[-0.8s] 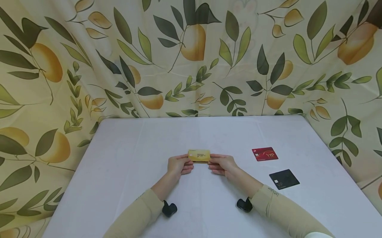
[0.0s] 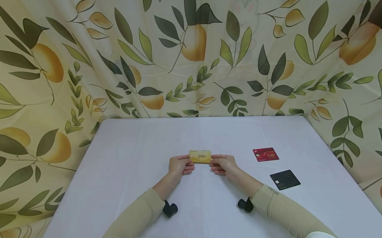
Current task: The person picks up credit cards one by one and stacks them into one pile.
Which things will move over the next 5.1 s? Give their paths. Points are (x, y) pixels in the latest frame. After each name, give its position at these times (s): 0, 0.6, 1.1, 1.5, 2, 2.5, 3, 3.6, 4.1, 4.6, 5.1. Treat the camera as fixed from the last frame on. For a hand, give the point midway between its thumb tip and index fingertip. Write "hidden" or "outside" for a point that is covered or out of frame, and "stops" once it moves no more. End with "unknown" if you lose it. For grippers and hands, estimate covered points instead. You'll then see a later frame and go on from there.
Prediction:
left hand: (198, 158) (198, 158) (197, 158) (196, 158) (196, 156) (213, 154) (234, 154) (246, 152) (252, 151) (259, 152) (259, 151)
right hand: (218, 158) (217, 159) (218, 159) (218, 158) (226, 154) (242, 152) (265, 149) (284, 146) (288, 147) stops

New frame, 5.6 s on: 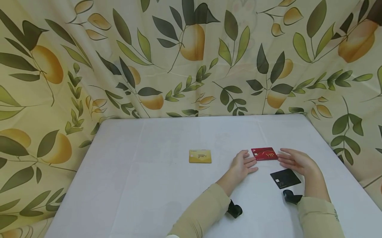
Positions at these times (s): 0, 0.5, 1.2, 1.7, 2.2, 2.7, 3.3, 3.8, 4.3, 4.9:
red VIP card: (264, 154) (263, 155) (263, 155) (262, 153) (259, 149) (251, 148) (240, 146) (226, 146) (212, 150) (202, 154)
left hand: (256, 152) (255, 153) (258, 153) (257, 152) (253, 149) (246, 148) (236, 147) (222, 147) (209, 152) (199, 155)
right hand: (289, 148) (284, 149) (286, 150) (284, 150) (280, 149) (272, 149) (258, 147) (245, 148) (231, 151) (221, 154)

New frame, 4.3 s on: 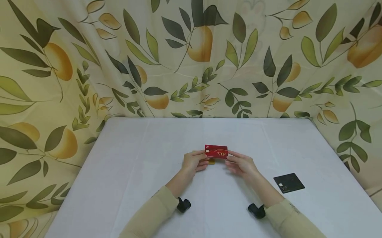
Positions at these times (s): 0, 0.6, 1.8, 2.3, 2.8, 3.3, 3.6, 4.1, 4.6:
red VIP card: (216, 151) (206, 155) (203, 156) stops
left hand: (213, 153) (203, 155) (200, 157) (200, 158) (200, 158) (201, 156) (209, 158) (225, 163) (245, 172)
right hand: (235, 153) (224, 155) (221, 158) (220, 158) (221, 159) (226, 157) (235, 159) (258, 159) (285, 162)

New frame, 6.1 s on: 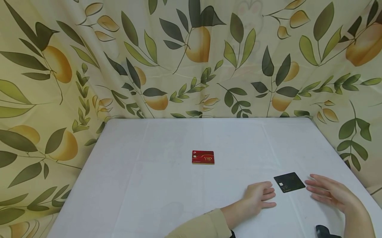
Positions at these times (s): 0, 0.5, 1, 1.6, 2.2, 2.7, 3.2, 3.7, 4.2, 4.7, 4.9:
black card: (289, 182) (287, 182) (287, 182) (285, 180) (283, 179) (282, 178) (282, 178) (281, 178) (276, 173) (266, 162) (262, 159)
left hand: (278, 184) (280, 183) (280, 183) (278, 178) (278, 177) (275, 176) (274, 175) (275, 175) (272, 174) (262, 164) (258, 161)
right hand: (313, 176) (314, 177) (311, 178) (307, 177) (307, 176) (307, 175) (307, 177) (305, 178) (298, 174) (286, 164) (282, 161)

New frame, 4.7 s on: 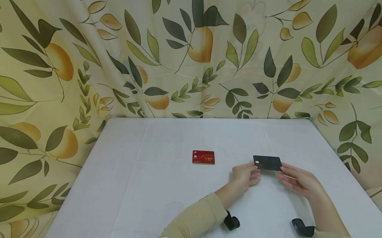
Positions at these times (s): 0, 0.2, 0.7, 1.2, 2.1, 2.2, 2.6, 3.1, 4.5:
black card: (267, 163) (263, 160) (253, 154) (241, 151) (214, 151) (212, 152) (206, 153) (203, 155) (204, 156)
left hand: (262, 165) (258, 162) (248, 156) (237, 153) (211, 153) (209, 154) (202, 155) (201, 157) (201, 159)
right hand: (287, 165) (282, 162) (272, 156) (259, 153) (233, 153) (230, 153) (223, 155) (221, 157) (220, 158)

